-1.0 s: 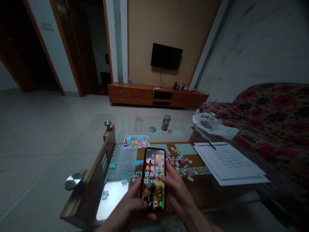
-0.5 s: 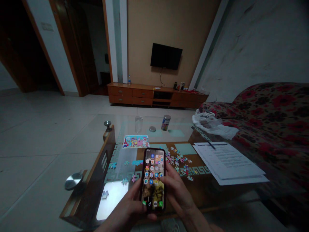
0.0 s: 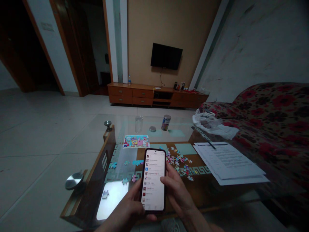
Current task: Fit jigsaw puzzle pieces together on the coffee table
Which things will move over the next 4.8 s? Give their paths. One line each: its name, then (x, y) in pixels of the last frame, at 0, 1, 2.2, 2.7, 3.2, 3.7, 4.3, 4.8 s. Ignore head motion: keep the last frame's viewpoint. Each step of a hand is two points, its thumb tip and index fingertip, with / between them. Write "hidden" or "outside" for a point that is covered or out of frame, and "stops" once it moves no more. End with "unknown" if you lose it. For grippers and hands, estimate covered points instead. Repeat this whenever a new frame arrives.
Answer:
black smartphone: (154, 180) (155, 182) (153, 179) (150, 176) (148, 174) (144, 168) stops
left hand: (144, 217)/(151, 176) (144, 218)/(153, 178) (141, 216)/(152, 176) (140, 211)/(150, 173) (139, 207)/(149, 171) (135, 203)/(145, 166) (135, 203)/(145, 167) (141, 200)/(147, 172)
right hand: (160, 179)/(156, 159) (161, 171)/(157, 160) (157, 187)/(155, 160) (152, 186)/(152, 161) (153, 185)/(149, 163) (145, 199)/(145, 164) (145, 196)/(146, 165) (149, 188)/(147, 167)

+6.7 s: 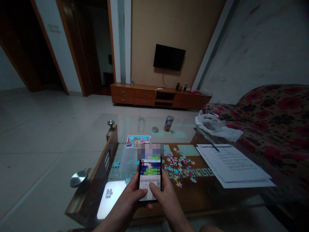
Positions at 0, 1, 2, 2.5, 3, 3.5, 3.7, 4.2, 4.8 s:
left hand: (149, 189)/(151, 172) (146, 188)/(149, 171) (146, 182)/(149, 170) (145, 185)/(149, 171) (150, 191)/(151, 173) (148, 190)/(151, 171) (148, 187)/(150, 172) (150, 191)/(150, 172) (147, 183)/(149, 171)
right hand: (150, 184)/(153, 170) (151, 186)/(151, 167) (154, 180)/(149, 167) (153, 185)/(149, 167) (149, 181)/(152, 169) (150, 187)/(152, 169) (150, 191)/(151, 169) (149, 183)/(152, 169) (151, 182)/(151, 169)

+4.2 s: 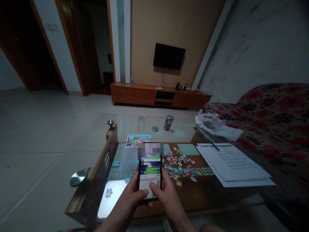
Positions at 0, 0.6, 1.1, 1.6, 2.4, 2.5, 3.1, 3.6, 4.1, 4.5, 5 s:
left hand: (150, 190)/(150, 171) (147, 182)/(149, 170) (147, 182)/(151, 171) (149, 188)/(150, 170) (146, 182)/(150, 170) (145, 180)/(150, 170) (149, 190)/(151, 173) (148, 187)/(149, 170) (146, 185)/(149, 170) (144, 177)/(149, 169) (147, 183)/(150, 172)
right hand: (149, 183)/(152, 168) (151, 181)/(151, 169) (150, 183)/(151, 168) (150, 187)/(150, 168) (151, 185)/(150, 167) (151, 186)/(150, 167) (149, 182)/(152, 169) (149, 193)/(152, 165) (151, 185)/(150, 167) (152, 184)/(150, 167) (158, 174)/(152, 171)

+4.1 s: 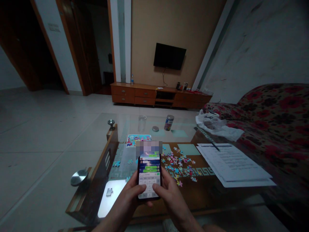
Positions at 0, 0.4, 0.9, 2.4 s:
left hand: (146, 184)/(149, 170) (145, 176)/(149, 169) (148, 182)/(151, 171) (144, 177)/(149, 168)
right hand: (152, 185)/(150, 166) (153, 184)/(151, 166) (158, 174)/(152, 171) (152, 186)/(151, 166)

